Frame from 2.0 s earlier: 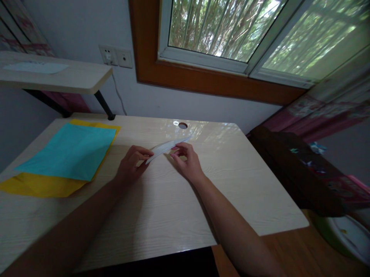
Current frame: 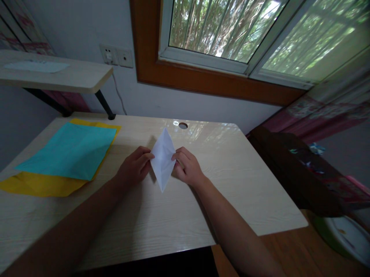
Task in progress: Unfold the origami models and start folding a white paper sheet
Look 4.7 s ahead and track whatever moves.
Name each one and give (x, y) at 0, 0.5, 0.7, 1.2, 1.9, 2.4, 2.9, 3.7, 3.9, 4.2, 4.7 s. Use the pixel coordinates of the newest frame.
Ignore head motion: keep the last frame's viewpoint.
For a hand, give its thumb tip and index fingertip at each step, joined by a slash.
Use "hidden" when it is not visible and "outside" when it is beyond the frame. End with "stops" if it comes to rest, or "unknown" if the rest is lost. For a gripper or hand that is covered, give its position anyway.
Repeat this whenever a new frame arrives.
white folded origami paper: (163, 158) (163, 146) (161, 149) (161, 151) (159, 160) (156, 164) (156, 165) (159, 171) (161, 172) (162, 173) (166, 167)
left hand: (149, 161)/(155, 158) (154, 160)/(150, 153) (153, 157)/(146, 154) (151, 155)/(143, 155) (154, 159)/(148, 142) (155, 159)/(147, 140) (155, 157)/(152, 150) (156, 159)/(157, 151) (157, 160)/(157, 153) (157, 161)/(157, 155) (155, 157)/(153, 155)
right hand: (177, 164)/(171, 162) (178, 157)/(177, 155) (175, 156)/(177, 154) (175, 154)/(180, 152) (172, 158)/(172, 158) (168, 162)/(169, 160) (168, 161)/(171, 158) (167, 161)/(170, 162) (167, 160)/(171, 161) (168, 159)/(171, 160) (169, 158)/(169, 156)

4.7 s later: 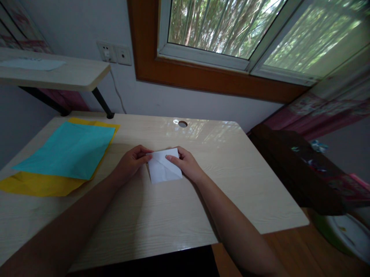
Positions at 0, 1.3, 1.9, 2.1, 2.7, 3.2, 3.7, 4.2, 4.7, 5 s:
white folded origami paper: (165, 166) (165, 171) (164, 170) (164, 170) (167, 166) (155, 174) (156, 174) stops
right hand: (168, 157)/(169, 155) (168, 157)/(171, 162) (171, 154)/(176, 161) (173, 152)/(176, 160) (171, 155)/(172, 147) (165, 162)/(166, 162) (164, 161)/(166, 163) (164, 161)/(167, 164) (165, 160)/(167, 159) (164, 161)/(164, 158)

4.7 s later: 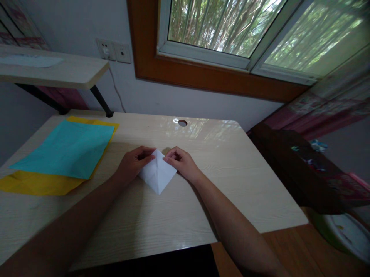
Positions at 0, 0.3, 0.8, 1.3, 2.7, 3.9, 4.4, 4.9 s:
white folded origami paper: (158, 172) (158, 172) (159, 174) (159, 175) (163, 163) (159, 149) (160, 152) (162, 154)
left hand: (155, 157)/(154, 150) (156, 157)/(155, 151) (157, 159)/(156, 152) (157, 160)/(157, 152) (153, 152)/(152, 146) (150, 151)/(147, 154) (150, 151)/(148, 141) (153, 160)/(155, 150)
right hand: (164, 159)/(167, 158) (164, 160)/(164, 157) (163, 161)/(163, 161) (162, 161)/(165, 160) (171, 149)/(172, 145) (181, 143)/(171, 158) (174, 150)/(173, 153) (177, 147)/(175, 145)

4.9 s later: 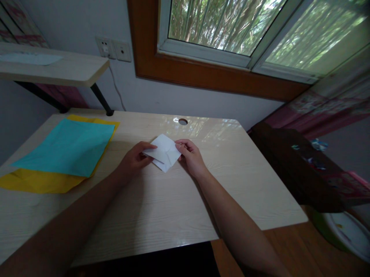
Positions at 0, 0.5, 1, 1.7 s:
left hand: (154, 158)/(155, 149) (150, 149)/(151, 148) (151, 154)/(154, 150) (153, 153)/(145, 149)
right hand: (178, 145)/(176, 144) (179, 147)/(173, 147) (169, 158)/(168, 150) (174, 150)/(178, 148)

